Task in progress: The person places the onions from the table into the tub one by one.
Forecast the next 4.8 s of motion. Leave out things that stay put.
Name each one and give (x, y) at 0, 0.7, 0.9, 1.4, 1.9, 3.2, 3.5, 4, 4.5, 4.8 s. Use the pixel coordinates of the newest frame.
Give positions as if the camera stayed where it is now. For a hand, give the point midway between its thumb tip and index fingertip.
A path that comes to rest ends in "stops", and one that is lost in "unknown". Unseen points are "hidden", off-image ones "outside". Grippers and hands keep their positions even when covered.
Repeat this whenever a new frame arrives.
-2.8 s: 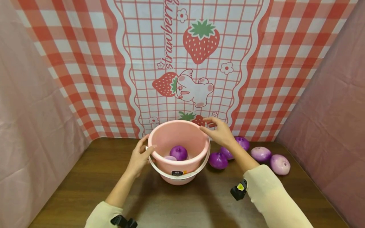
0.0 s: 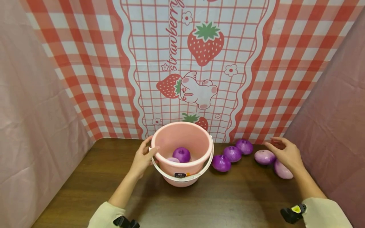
pale purple onion: (283, 170) (283, 170) (283, 170) (283, 170) (283, 170) (285, 167) (285, 167) (285, 167) (287, 165) (286, 162)
right hand: (272, 141) (281, 148) (282, 150) (285, 156) (286, 158) (287, 163) (287, 164) (287, 164) (288, 162) (288, 159)

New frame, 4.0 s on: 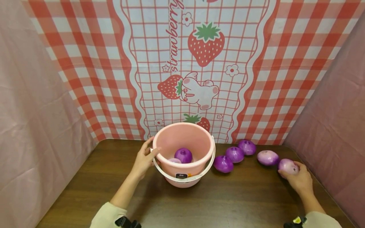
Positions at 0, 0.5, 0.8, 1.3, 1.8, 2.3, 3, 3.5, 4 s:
pale purple onion: (288, 168) (289, 166) (289, 163) (288, 157) (287, 152) (283, 149) (280, 146) (275, 144) (272, 142)
right hand: (290, 165) (292, 163) (291, 160) (290, 154) (289, 148) (286, 146) (283, 143) (280, 141) (277, 139)

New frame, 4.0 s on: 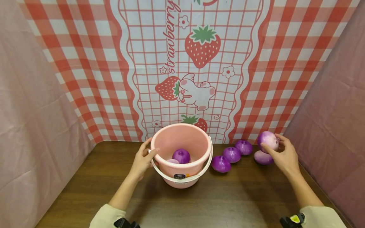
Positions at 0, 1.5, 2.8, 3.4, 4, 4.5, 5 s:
pale purple onion: (267, 141) (255, 136) (244, 132) (240, 129) (234, 129) (229, 128) (226, 127)
right hand: (272, 139) (260, 133) (249, 128) (244, 127) (239, 126) (234, 125) (231, 124)

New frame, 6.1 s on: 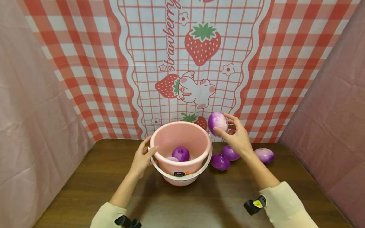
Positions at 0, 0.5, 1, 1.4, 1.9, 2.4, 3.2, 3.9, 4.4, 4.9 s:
pale purple onion: (218, 124) (216, 125) (213, 124) (210, 124) (206, 126) (201, 127) (195, 129) (192, 130) (189, 131) (186, 130)
right hand: (222, 121) (220, 122) (217, 122) (214, 122) (210, 123) (206, 125) (199, 127) (196, 128) (192, 129) (189, 129)

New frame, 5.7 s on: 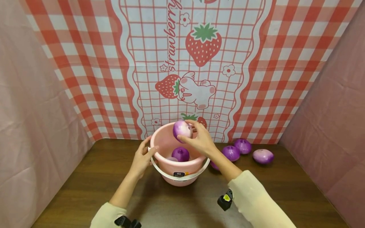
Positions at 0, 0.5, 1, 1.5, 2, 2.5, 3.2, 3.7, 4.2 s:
pale purple onion: (182, 131) (180, 132) (178, 134) (192, 154) stops
right hand: (185, 128) (182, 130) (181, 131) (181, 131) (187, 131) (194, 129) (204, 129) (210, 131) (213, 134)

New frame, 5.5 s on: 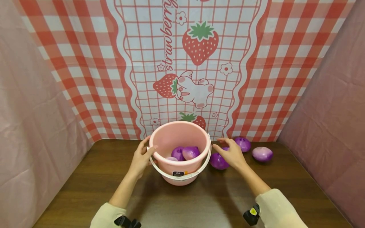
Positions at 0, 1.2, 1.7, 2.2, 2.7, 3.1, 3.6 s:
right hand: (218, 142) (224, 151) (225, 154) stops

